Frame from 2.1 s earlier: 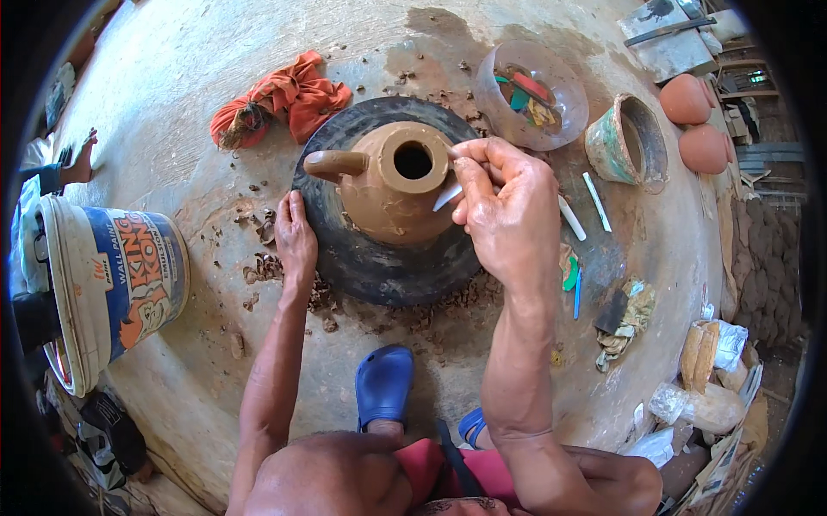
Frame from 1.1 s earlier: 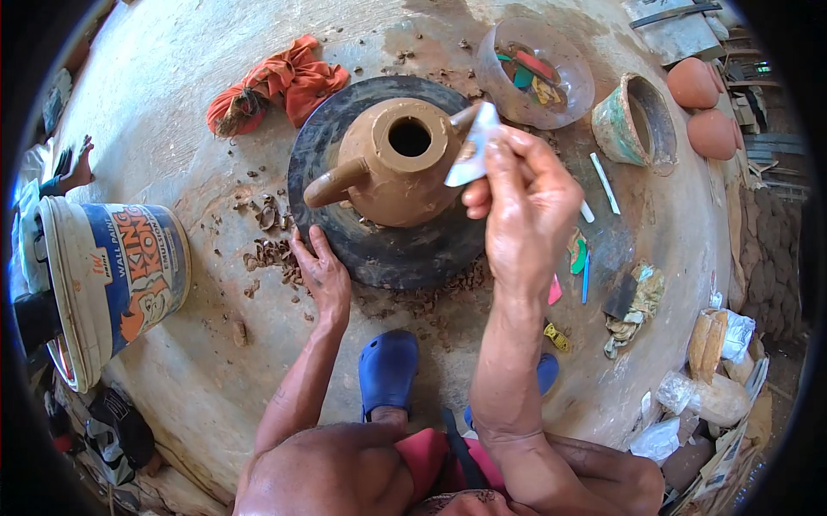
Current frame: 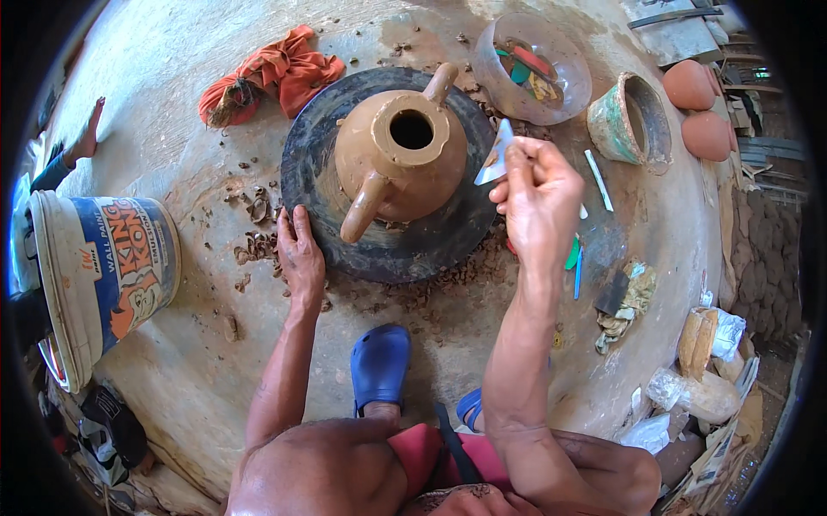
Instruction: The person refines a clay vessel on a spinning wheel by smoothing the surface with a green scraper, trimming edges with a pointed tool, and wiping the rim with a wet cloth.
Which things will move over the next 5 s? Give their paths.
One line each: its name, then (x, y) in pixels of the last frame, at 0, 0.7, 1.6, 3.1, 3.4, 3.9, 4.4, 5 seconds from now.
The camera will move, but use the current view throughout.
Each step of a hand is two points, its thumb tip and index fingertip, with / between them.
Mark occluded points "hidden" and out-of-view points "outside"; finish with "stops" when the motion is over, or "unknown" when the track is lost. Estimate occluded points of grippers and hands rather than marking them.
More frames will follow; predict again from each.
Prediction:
small white plastic scraper: (496, 155) (477, 122) (506, 131) (465, 185) (468, 188) (481, 169) (447, 145) (468, 167)
left hand: (298, 205)/(289, 206) (302, 209)/(294, 208) (282, 197)/(286, 192) (287, 184)/(286, 178) (295, 198)/(294, 190) (296, 211)/(289, 205) (323, 237)/(315, 231) (366, 261)/(351, 253)
right hand: (512, 147)/(503, 147) (499, 109)/(483, 109) (517, 119)/(507, 120) (487, 168)/(480, 157) (482, 158)/(477, 142) (495, 156)/(490, 155) (465, 131)/(455, 128) (480, 155)/(474, 158)

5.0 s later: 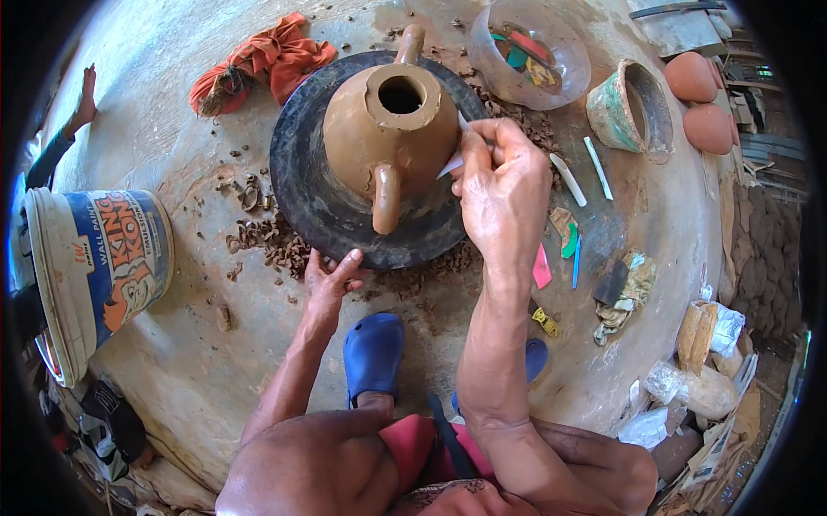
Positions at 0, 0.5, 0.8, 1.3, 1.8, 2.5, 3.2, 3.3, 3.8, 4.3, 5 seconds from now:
two-handled clay vessel: (390, 133) (391, 134) (393, 134) (391, 134) (390, 135) (399, 136) (386, 135) (384, 136) (379, 136) (367, 131) (374, 126)
small white plastic scraper: (456, 150) (478, 113) (476, 131) (435, 113) (446, 143) (469, 174) (415, 151) (442, 129) (457, 112) (443, 194) (447, 173)
left hand: (355, 249)/(341, 241) (391, 260)/(380, 256) (324, 228)/(325, 232) (361, 248)/(355, 245) (309, 227)/(307, 226) (301, 221)/(302, 220) (309, 226)/(311, 222) (302, 220)/(305, 217) (289, 207)/(292, 209) (309, 232)/(313, 225) (344, 250)/(341, 245)
right hand: (468, 138)/(462, 141) (495, 106)/(488, 108) (487, 120)/(485, 125) (452, 96)/(442, 110) (460, 128)/(462, 131) (482, 165)/(481, 162) (434, 140)/(431, 132) (464, 126)/(457, 115) (477, 124)/(465, 109) (452, 202)/(454, 184) (441, 203)/(431, 182)

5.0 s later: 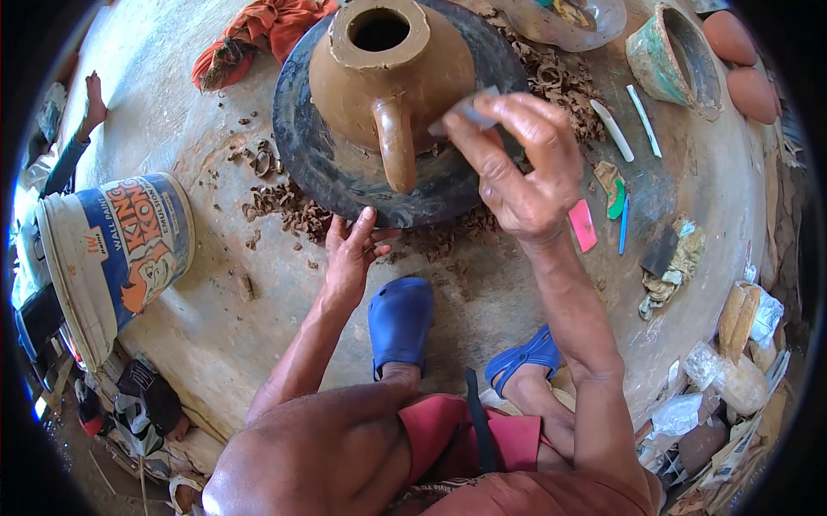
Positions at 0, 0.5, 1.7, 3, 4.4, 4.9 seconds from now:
two-handled clay vessel: (392, 75) (385, 75) (367, 77) (370, 73) stops
small white plastic scraper: (467, 111) (451, 118) (419, 151) (443, 115) (435, 133) (467, 81)
left hand: (367, 208)/(366, 204) (379, 214)/(375, 211) (387, 209)/(400, 206) (352, 198)/(363, 193) (308, 170)/(322, 168) (295, 160)/(308, 155)
right hand: (464, 149)/(445, 121) (443, 150)/(447, 128) (440, 161)/(442, 144) (454, 134)/(457, 118) (434, 145)/(441, 129) (479, 101)/(484, 83)

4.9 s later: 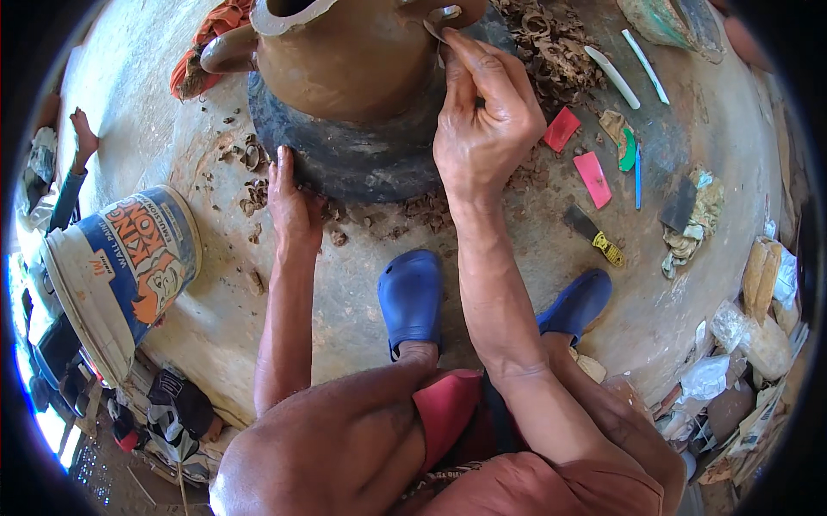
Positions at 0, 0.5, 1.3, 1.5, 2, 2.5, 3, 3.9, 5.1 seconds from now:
two-handled clay vessel: (346, 46) (349, 49) (390, 56) (401, 55) (417, 58) (416, 52) (420, 63) (410, 57) (333, 67)
small white plastic scraper: (434, 35) (421, 51) (440, 8) outside outside outside outside outside (604, 176)
left hand: (281, 148)/(296, 142) (291, 157)/(300, 155) (300, 152)/(302, 150) (265, 100)/(276, 99) (364, 179)/(371, 178) (285, 149)/(307, 144) (291, 154)/(308, 154) (276, 136)/(282, 132) (296, 169)/(300, 158)
right hand: (453, 54)/(453, 34) (436, 76)/(439, 53) (473, 37)/(461, 3) outside outside outside outside outside (608, 169)/(602, 159)

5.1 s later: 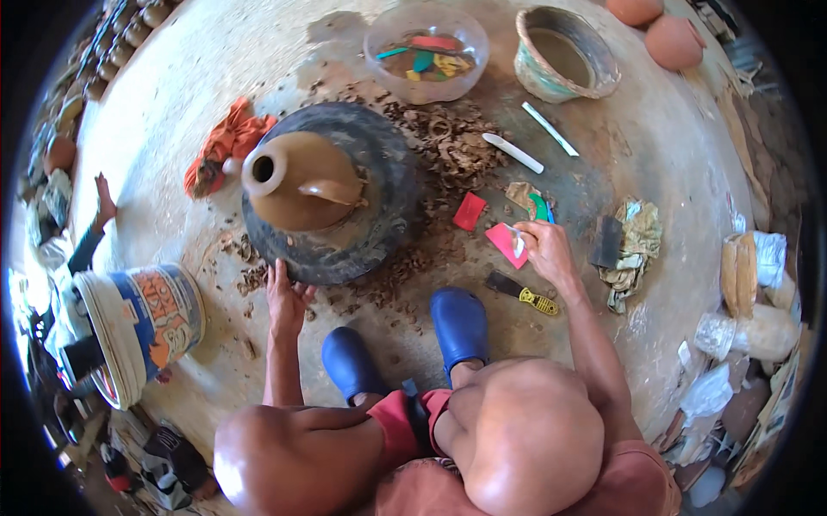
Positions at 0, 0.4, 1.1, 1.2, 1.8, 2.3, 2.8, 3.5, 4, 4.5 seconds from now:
round black pottery wheel: (331, 193) (326, 199) (319, 210) (321, 210) (345, 197) (342, 198) stops
two-handled clay vessel: (302, 182) (288, 196) (276, 216) (279, 216) (317, 194) (329, 192) (352, 183) stops
small clay-stained wet cloth: (521, 195) (521, 195) (518, 196) (518, 196) (534, 189) (527, 132) (347, 80) (309, 142) (300, 153) (303, 147)
left hand: (278, 261)/(282, 253) (255, 244)/(267, 237) (253, 264)/(257, 255) (254, 265)/(258, 256) (263, 250)/(268, 249) (261, 212)/(267, 215) (271, 155)/(269, 158) (279, 239)/(287, 239) (256, 241)/(259, 239) (358, 298)/(376, 306)
right hand: (522, 233)/(517, 226) (594, 105)/(589, 100) (522, 211)/(525, 206) (522, 209)/(526, 205) (537, 195)/(537, 189) (550, 134)/(546, 119) (343, 85)/(335, 77) (334, 139)/(288, 137) (325, 149)/(281, 145) (331, 139)/(284, 139)

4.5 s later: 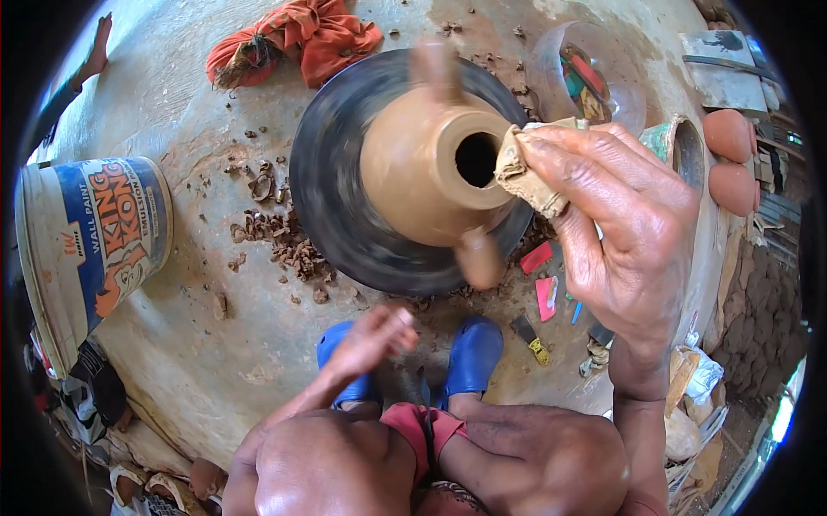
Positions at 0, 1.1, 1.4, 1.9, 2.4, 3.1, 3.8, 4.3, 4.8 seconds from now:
two-handled clay vessel: (437, 165) (433, 163) (438, 156) (448, 157) (444, 157) (445, 153) (457, 148) (460, 151) (443, 149)
small clay-stained wet cloth: (532, 168) (520, 191) (528, 181) (517, 135) (494, 118) (496, 124) (502, 141) (569, 146) (513, 148)
left hand: (400, 305)/(404, 311) (351, 245)/(364, 253) (419, 326)/(426, 345) (312, 273)/(327, 270) (307, 196)/(317, 202) (337, 239)/(349, 232) (368, 267)/(375, 268) (394, 308)/(390, 291) (416, 308)/(423, 319)
right hand: (581, 197)/(533, 146) (551, 218)/(532, 172) (548, 201)/(534, 164) (547, 205)/(510, 148) (540, 207)/(500, 147) (539, 196)/(506, 138) (522, 196)/(505, 147) (596, 167)/(561, 130) (546, 164)/(514, 124)

